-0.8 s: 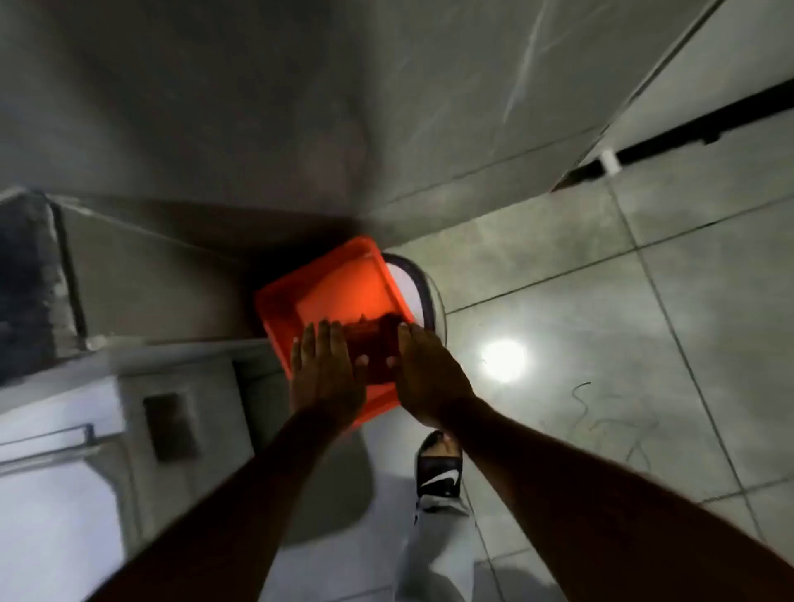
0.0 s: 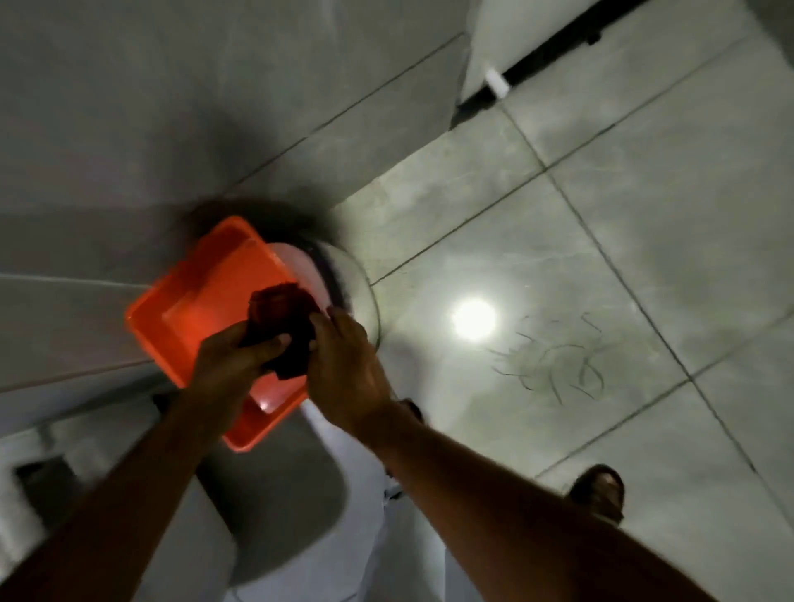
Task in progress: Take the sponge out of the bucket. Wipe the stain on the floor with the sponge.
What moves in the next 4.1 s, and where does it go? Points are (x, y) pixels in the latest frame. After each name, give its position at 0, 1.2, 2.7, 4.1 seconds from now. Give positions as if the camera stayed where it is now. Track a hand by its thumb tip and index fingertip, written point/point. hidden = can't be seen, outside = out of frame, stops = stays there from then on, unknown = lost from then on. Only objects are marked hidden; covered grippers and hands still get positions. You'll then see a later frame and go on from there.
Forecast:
dark red sponge cloth: (282, 326) (612, 394) (534, 389) (611, 403)
left hand: (287, 343)/(288, 326) (473, 390)/(467, 336) (471, 380)/(467, 315) (474, 380)/(469, 315)
right hand: (314, 344)/(313, 318) (610, 415)/(645, 389) (541, 414)/(519, 403) (578, 388)/(603, 379)

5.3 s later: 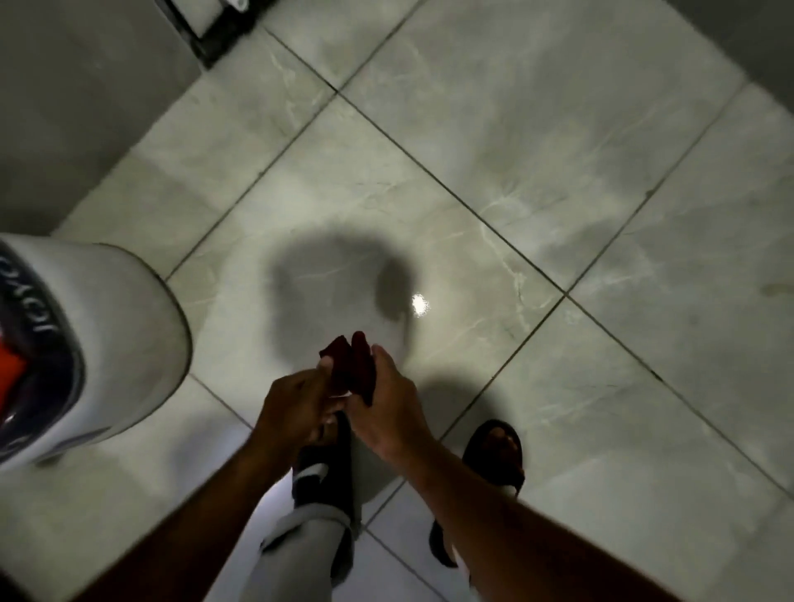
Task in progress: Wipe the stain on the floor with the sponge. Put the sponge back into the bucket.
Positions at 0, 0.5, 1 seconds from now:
dark red sponge cloth: (350, 367) (133, 367) outside
left hand: (333, 361)/(346, 386) (66, 399)/(93, 345) outside
right hand: (343, 389)/(368, 336) (187, 360)/(217, 331) outside

